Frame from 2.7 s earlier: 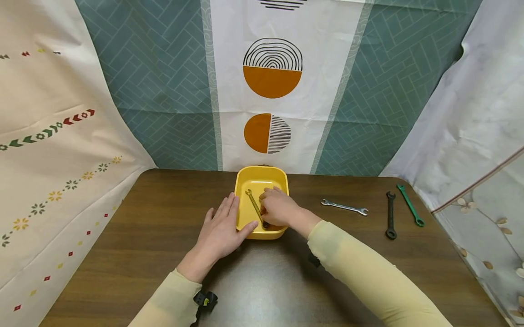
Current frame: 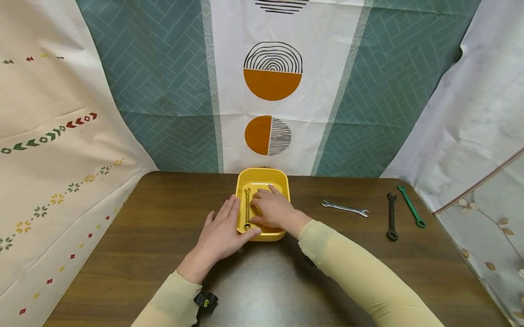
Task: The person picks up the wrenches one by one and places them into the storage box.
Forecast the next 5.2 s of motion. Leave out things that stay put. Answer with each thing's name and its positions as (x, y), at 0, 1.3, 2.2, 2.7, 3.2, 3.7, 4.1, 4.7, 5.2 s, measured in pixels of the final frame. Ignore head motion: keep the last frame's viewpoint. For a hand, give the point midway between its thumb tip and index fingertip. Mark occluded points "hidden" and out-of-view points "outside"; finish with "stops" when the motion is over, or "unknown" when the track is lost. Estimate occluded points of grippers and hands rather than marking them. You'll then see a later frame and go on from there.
right hand: (248, 213) (252, 199) (263, 195) (271, 193) (281, 192) (293, 191) (304, 192) (315, 193) (325, 192)

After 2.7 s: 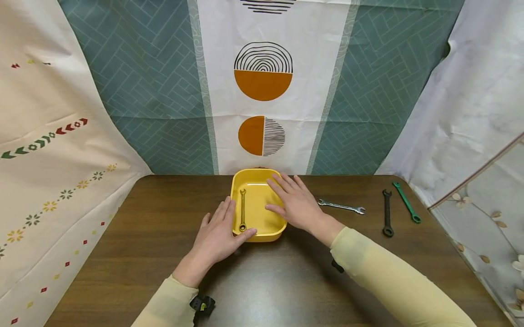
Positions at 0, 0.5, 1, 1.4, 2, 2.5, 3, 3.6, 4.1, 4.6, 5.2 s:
right hand: (265, 194) (276, 192) (287, 191) (298, 191) (309, 192) (319, 190) (326, 192) (335, 195) (338, 199) (341, 204) (342, 206)

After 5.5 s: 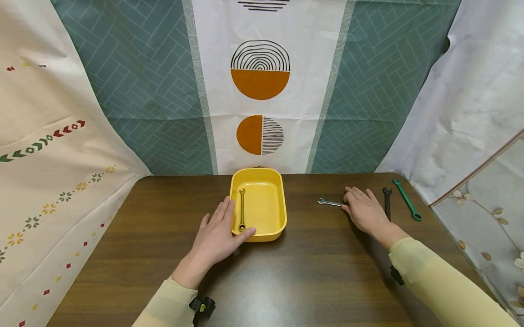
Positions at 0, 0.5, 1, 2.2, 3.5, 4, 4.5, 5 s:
right hand: (343, 205) (343, 207) (343, 206) (346, 210) (346, 212) (346, 214) stops

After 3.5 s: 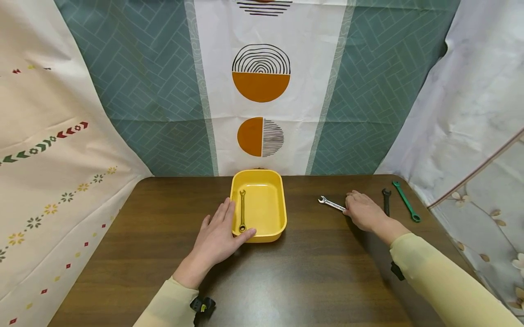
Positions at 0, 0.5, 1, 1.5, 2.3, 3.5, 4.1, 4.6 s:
silver open-end wrench: (341, 208) (340, 210) (342, 210) (342, 211) (339, 203) (322, 199) (314, 198) (308, 197)
right hand: (346, 213) (345, 215) (347, 216) (346, 217) (342, 210) (323, 205) (314, 203) (308, 202)

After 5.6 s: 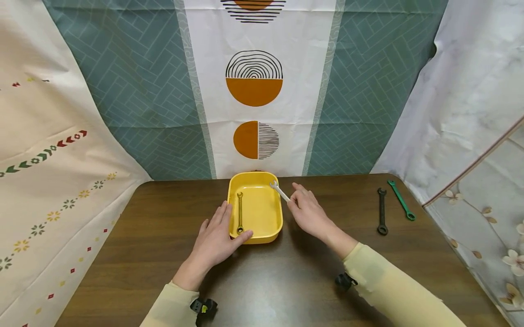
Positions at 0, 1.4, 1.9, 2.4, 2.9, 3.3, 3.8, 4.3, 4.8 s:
silver open-end wrench: (288, 200) (272, 202) (270, 202) (266, 202) (262, 204) (260, 205) (257, 204) (257, 206) (258, 209)
right hand: (288, 205) (273, 204) (270, 205) (267, 205) (262, 207) (260, 207) stops

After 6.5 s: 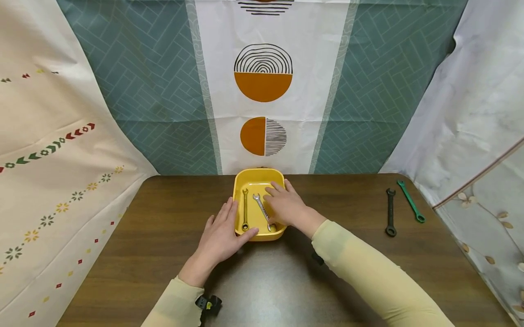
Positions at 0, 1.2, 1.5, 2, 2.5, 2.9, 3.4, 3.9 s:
silver open-end wrench: (264, 212) (256, 211) (254, 210) stops
right hand: (263, 210) (252, 215) (249, 214) (247, 213) (246, 212) (246, 206) (249, 200) (251, 197)

